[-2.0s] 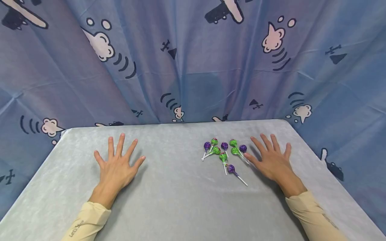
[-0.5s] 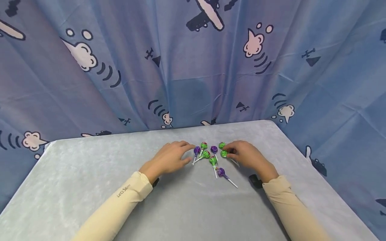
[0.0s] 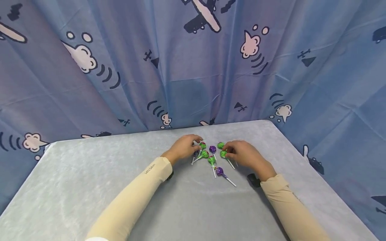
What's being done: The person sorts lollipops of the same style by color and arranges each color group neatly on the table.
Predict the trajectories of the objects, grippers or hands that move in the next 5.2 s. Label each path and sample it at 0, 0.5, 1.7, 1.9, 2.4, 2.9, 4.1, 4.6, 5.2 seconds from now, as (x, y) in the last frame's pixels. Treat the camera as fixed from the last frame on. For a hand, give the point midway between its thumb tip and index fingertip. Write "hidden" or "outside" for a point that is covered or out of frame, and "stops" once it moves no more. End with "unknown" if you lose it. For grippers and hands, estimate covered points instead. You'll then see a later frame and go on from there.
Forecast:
green lollipop: (202, 148) (203, 148) (203, 148) (202, 146) (199, 147) (197, 150) (166, 161) (140, 165) (133, 173)
left hand: (209, 143) (210, 143) (212, 144) (212, 144) (209, 145) (207, 147) (176, 159) (149, 162) (139, 166)

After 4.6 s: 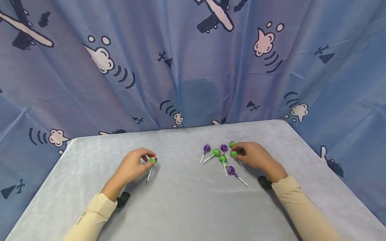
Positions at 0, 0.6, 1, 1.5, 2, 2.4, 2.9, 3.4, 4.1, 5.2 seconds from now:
green lollipop: (153, 162) (146, 169) stops
green lollipop: (235, 155) (235, 155) (235, 155) (234, 157) (234, 158) (234, 157) (233, 159) (235, 156) (221, 149) (166, 158)
left hand: (161, 160) (152, 162) (154, 164) stops
right hand: (239, 154) (238, 154) (238, 154) (239, 155) (240, 154) (239, 154) (239, 156) (242, 152) (228, 146) (173, 154)

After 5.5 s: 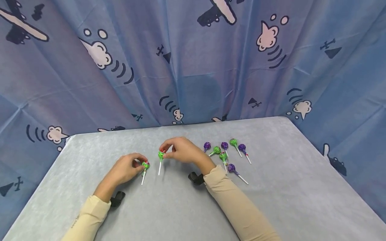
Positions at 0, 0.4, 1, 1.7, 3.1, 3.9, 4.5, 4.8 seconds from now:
green lollipop: (161, 157) (158, 162) (158, 166) (158, 166) (159, 163) stops
right hand: (168, 154) (165, 159) (165, 162) (165, 162) (167, 159) (169, 159) (193, 143) (211, 134)

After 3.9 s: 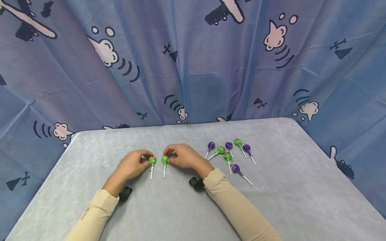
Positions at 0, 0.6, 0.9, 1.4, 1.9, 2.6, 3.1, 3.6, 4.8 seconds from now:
green lollipop: (239, 145) (239, 145) (239, 145) (239, 145) (238, 144) (239, 144) (239, 144) (240, 144) (212, 141)
right hand: (173, 158) (198, 142) (216, 134) (240, 134) (243, 139) (243, 141) (243, 141) (244, 140) (218, 140)

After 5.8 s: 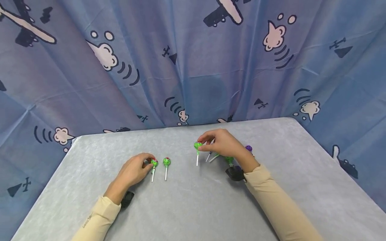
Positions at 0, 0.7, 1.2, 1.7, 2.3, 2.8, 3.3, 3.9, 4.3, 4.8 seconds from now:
green lollipop: (198, 147) (184, 152) (180, 156) (179, 158) (179, 160) (179, 161) stops
right hand: (204, 146) (190, 151) (187, 154) (185, 156) (185, 158) (186, 159) stops

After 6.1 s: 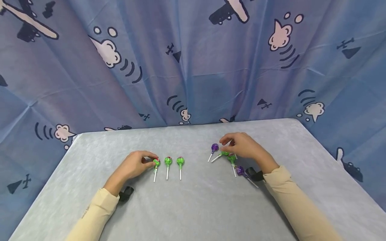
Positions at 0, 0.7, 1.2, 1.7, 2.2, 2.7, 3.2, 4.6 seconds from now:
green lollipop: (224, 154) (223, 153) (223, 153) (221, 154) (220, 156) (220, 157) stops
right hand: (227, 146) (232, 149) (230, 151) (228, 152) (227, 154) (226, 154) (225, 155) (223, 157)

